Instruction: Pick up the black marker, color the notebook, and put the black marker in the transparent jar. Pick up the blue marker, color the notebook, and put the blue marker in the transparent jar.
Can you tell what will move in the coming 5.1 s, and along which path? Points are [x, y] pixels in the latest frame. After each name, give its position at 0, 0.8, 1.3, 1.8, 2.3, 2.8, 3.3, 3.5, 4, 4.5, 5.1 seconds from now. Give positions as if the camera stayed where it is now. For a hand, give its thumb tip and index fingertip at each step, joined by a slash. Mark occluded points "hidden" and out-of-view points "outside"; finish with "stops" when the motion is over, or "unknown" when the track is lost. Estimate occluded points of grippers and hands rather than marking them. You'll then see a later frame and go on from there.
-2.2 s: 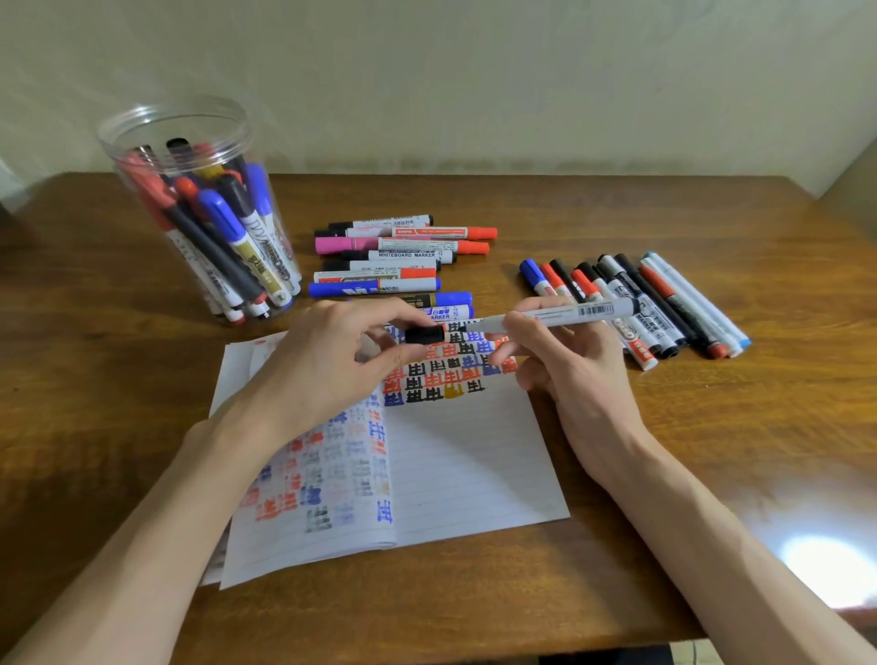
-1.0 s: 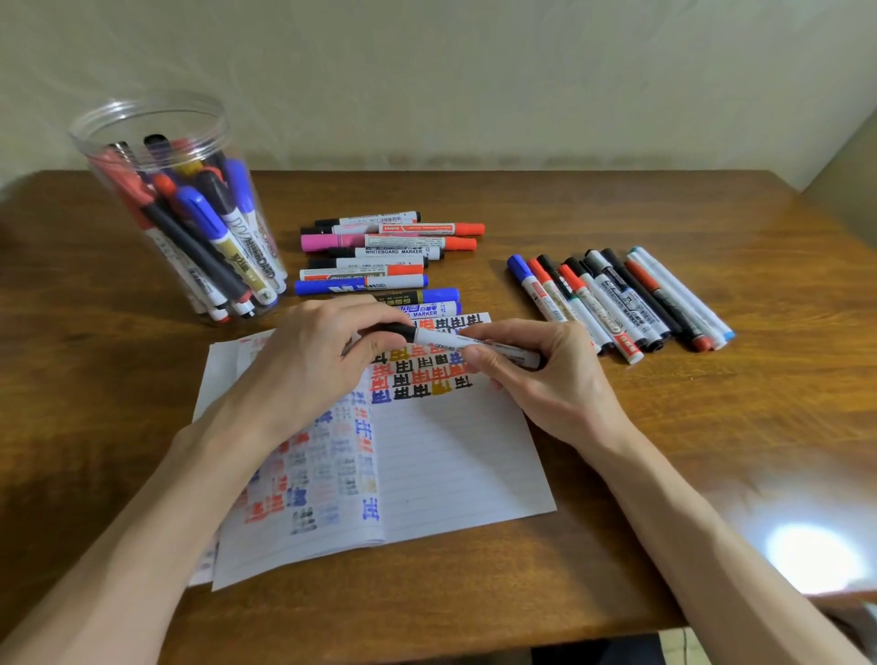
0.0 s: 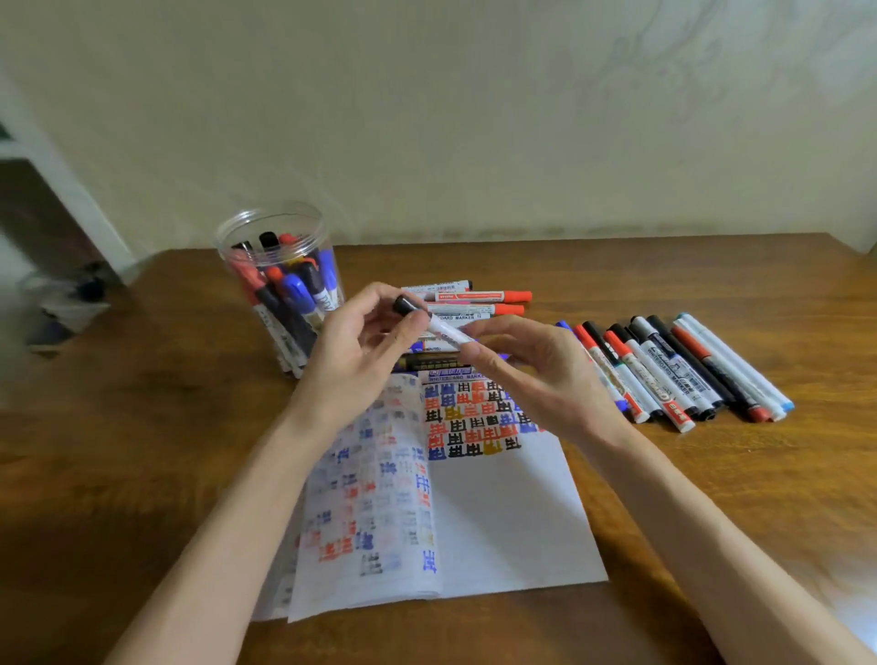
white marker with black cap: [441, 328] [232, 181] [256, 216] [268, 240] hidden hidden hidden hidden hidden hidden hidden
black and gold blue-ink marker: [438, 362] [438, 362] [438, 362] [438, 362] [438, 362] [467, 362] [452, 351] [433, 338] [435, 318] [492, 337] [557, 331]
left hand: [423, 316]/[425, 311] [202, 137]/[174, 116] [244, 184]/[215, 162] [267, 211]/[250, 217] [318, 263]/[333, 248] [447, 367]/[455, 370] [441, 365]/[445, 370] [452, 362]/[453, 361] [442, 353]/[443, 346] [457, 372]/[464, 369] [430, 382]/[431, 389]
right hand: [469, 348]/[465, 330] [443, 341]/[440, 317] [437, 348]/[437, 322] [439, 348]/[435, 326] [478, 348]/[476, 319] [492, 351]/[494, 350] [503, 328]/[502, 332] [501, 326]/[498, 335] [462, 354]/[446, 355] [464, 341]/[465, 364] [526, 330]/[542, 364]

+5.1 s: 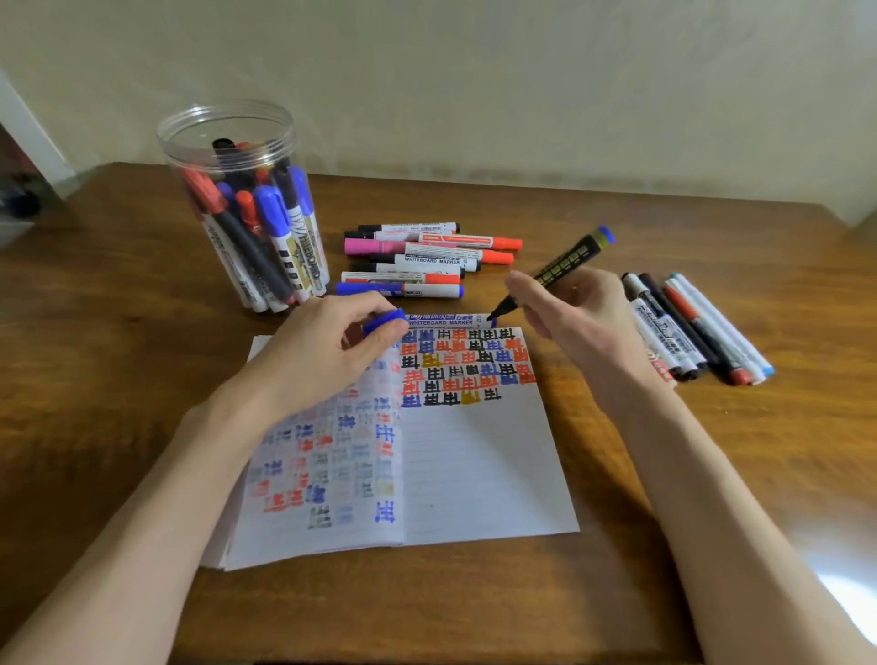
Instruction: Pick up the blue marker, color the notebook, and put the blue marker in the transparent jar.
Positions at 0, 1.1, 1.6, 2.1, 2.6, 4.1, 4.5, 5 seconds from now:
black and gold blue-ink marker: [554, 271] [586, 365] [581, 369] [584, 375] [589, 371] [592, 371] [594, 368] [558, 287]
rounded blue marker cap: [384, 321] [413, 343] [414, 342] [412, 341] [411, 341] [413, 341] [415, 339] [430, 331]
left hand: [407, 324]/[408, 332] [437, 352]/[437, 331] [435, 350]/[434, 332] [433, 350]/[432, 330] [431, 351]/[433, 331] [431, 352]/[433, 331] [425, 353]/[436, 322] [439, 348]/[441, 314]
right hand: [515, 273]/[531, 310] [527, 348]/[527, 362] [529, 350]/[529, 369] [524, 355]/[524, 367] [540, 353]/[538, 369] [543, 350]/[536, 363] [545, 350]/[539, 365] [525, 295]/[521, 297]

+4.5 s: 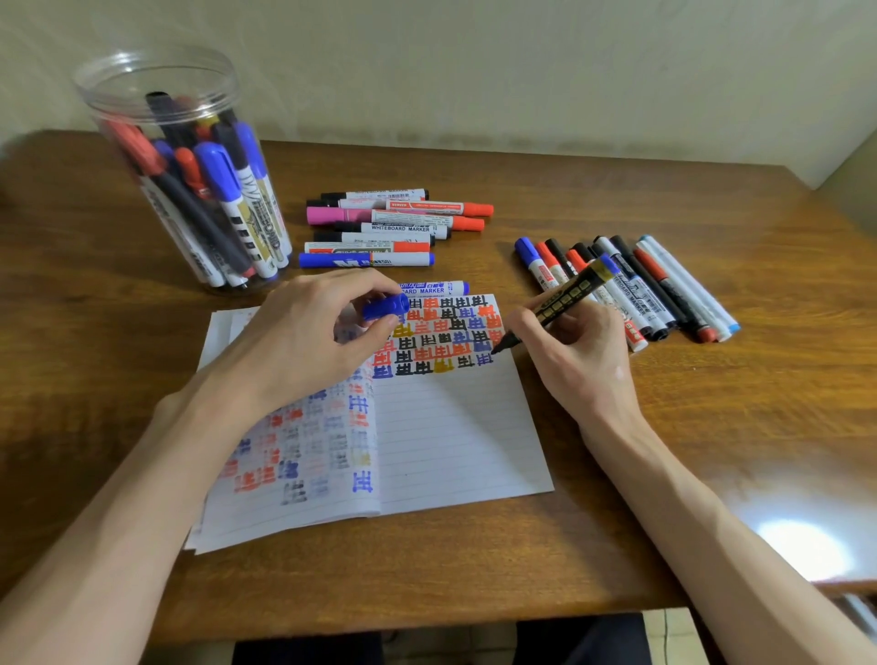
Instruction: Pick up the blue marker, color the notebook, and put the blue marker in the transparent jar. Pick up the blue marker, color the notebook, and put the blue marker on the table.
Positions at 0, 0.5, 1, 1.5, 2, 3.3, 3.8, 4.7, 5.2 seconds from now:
black and gold blue-ink marker: [556, 302] [540, 248] [485, 230] [428, 260] [421, 288] outside [98, 9] hidden hidden
slim white and blue marker: [367, 258] [367, 258] [367, 258] [367, 258] [367, 258] [367, 258] [367, 258] [367, 258] [397, 257]
rounded blue marker cap: [384, 307] [398, 297] [379, 277] hidden hidden hidden hidden hidden hidden
left hand: [394, 321]/[405, 288] [408, 315]/[410, 280] [392, 291]/[390, 260] [377, 283]/[377, 259] [371, 290]/[378, 267] outside outside [224, 115]/[158, 88] [379, 252]/[383, 210]
right hand: [518, 313]/[512, 329] [495, 256]/[491, 258] [441, 239]/[437, 242] [435, 223]/[418, 238] [406, 306]/[417, 282] [384, 298]/[388, 251] [391, 290]/[392, 256] [396, 288]/[392, 261] [470, 266]/[469, 247]

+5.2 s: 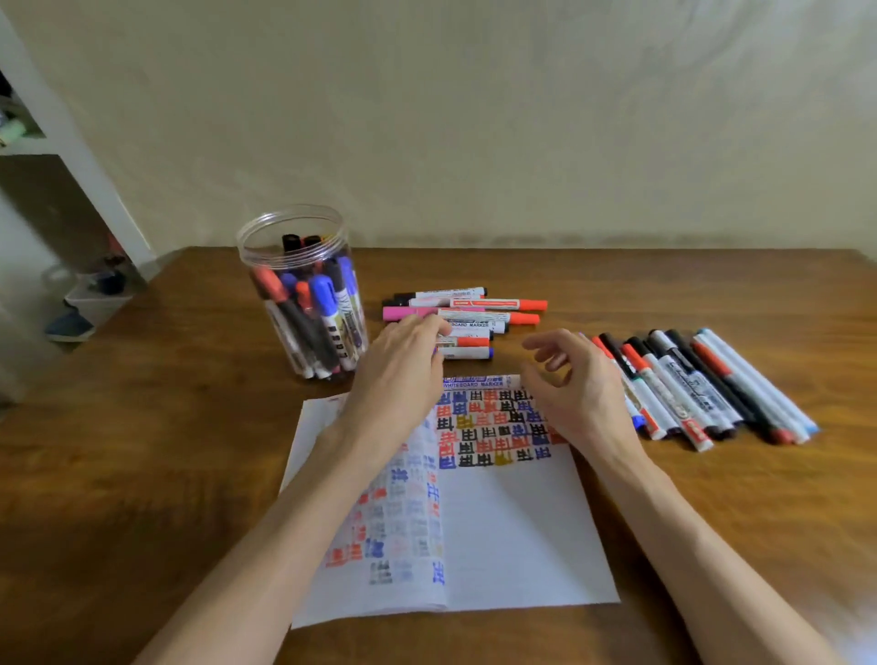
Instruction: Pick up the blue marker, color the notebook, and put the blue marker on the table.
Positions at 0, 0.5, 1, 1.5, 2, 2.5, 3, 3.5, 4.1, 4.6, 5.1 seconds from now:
slim white and blue marker: [459, 352] [468, 333] [525, 347] [567, 328] [605, 353] [632, 401] [625, 401] [627, 403] [623, 403] [630, 400] [622, 401]
slim blue marker cap: hidden hidden hidden [473, 379] [429, 384] [433, 394] stops
left hand: [444, 351]/[449, 314] [442, 340]/[446, 324] [484, 374]/[479, 350] [469, 365]/[464, 405] [449, 387]/[448, 403] [454, 395]/[453, 386] stops
right hand: [526, 361]/[525, 345] [517, 349]/[522, 343] [531, 324]/[519, 361] [545, 320]/[538, 350] [572, 346]/[564, 368] [588, 413]/[578, 416] [578, 412]/[576, 423] [582, 412]/[581, 421] [578, 416]/[574, 424] [589, 415]/[585, 424] [579, 412]/[575, 424]

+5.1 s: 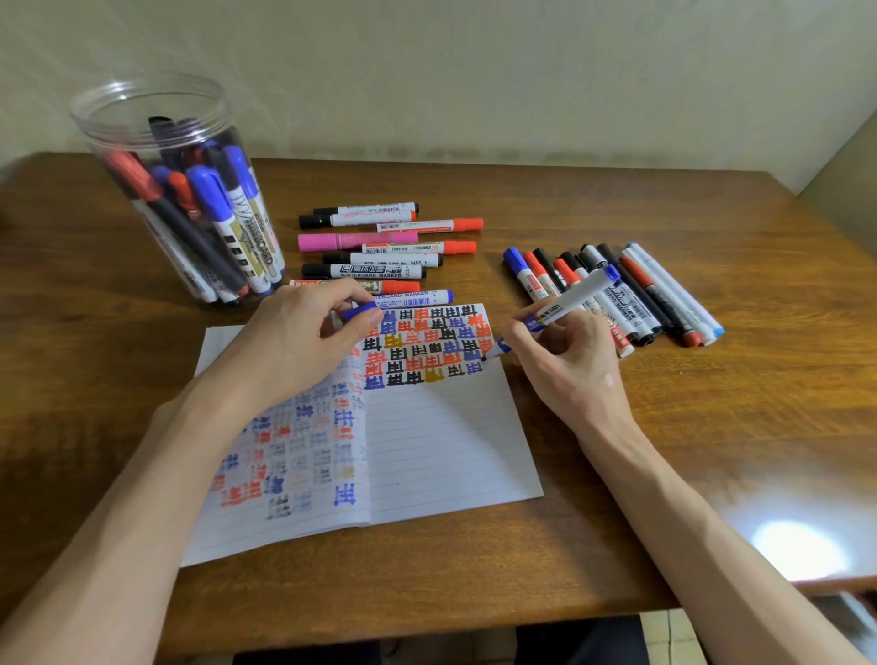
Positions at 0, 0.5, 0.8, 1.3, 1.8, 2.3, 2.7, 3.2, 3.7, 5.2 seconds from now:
slim white and blue marker: [554, 310] [557, 310] [562, 307] [559, 304] [491, 224] [498, 244] [448, 264] [432, 289] [420, 297] [528, 275]
slim blue marker cap: [359, 311] [359, 311] [360, 312] [370, 299] [372, 285] [377, 290] hidden hidden hidden hidden
left hand: [380, 309]/[381, 302] [380, 310]/[381, 303] [380, 311]/[381, 304] [387, 301]/[392, 294] [376, 301]/[382, 274] [387, 304]/[388, 273] [387, 303]/[391, 276] [374, 301]/[384, 274] [368, 296]/[374, 276] [357, 274]/[353, 255]
right hand: [511, 323]/[507, 336] [514, 325]/[513, 341] [522, 322]/[518, 333] [518, 316]/[513, 323] [444, 235]/[444, 241] [456, 238]/[447, 258] [416, 274]/[415, 285] [443, 289]/[446, 295] [431, 303]/[426, 301] [529, 282]/[535, 255]

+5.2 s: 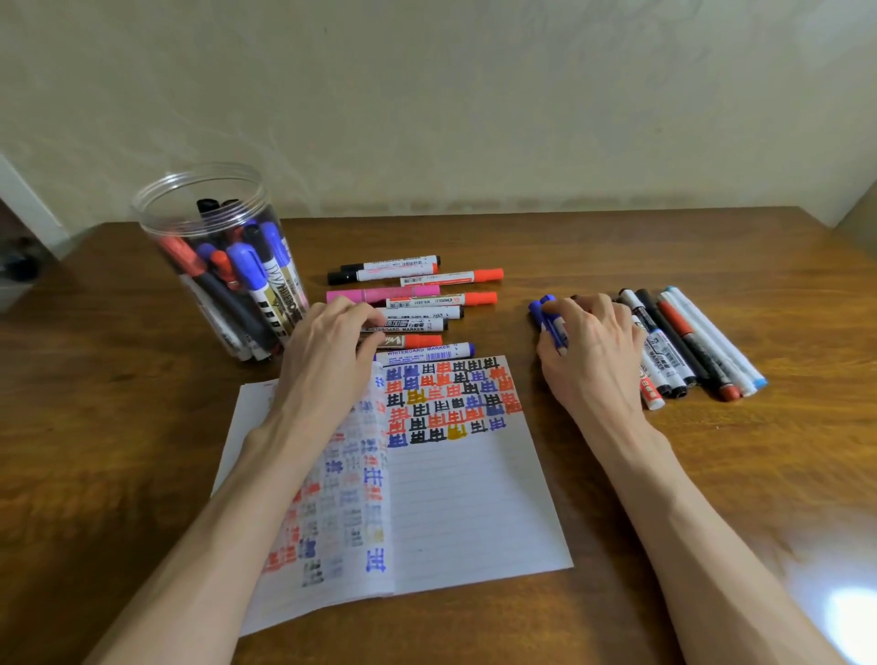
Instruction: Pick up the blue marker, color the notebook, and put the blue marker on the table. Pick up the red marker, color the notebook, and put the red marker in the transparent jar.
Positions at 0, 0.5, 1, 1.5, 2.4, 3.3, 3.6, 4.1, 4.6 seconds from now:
slim white and blue marker: [551, 325] [567, 365] stops
red marker with printed label: [395, 341] [390, 343] [410, 333] [403, 339] [389, 342] [457, 331] [458, 322] [561, 288] [570, 372]
red marker cap: hidden hidden hidden hidden hidden hidden hidden [377, 378] [425, 391]
left hand: [382, 330]/[378, 311] [382, 325]/[386, 318] [416, 330]/[412, 330] [406, 338]/[414, 321] [419, 350]/[413, 329] [431, 355]/[429, 345] [435, 348]/[438, 361] [403, 381]/[409, 390] [452, 401]/[456, 388]
right hand: [552, 333]/[557, 305] [528, 322]/[527, 310] [499, 327]/[500, 320] [500, 327]/[500, 321] [497, 329]/[497, 323] [458, 310]/[448, 347] [462, 309]/[466, 364] [556, 272]/[543, 287] [539, 365]/[534, 376]

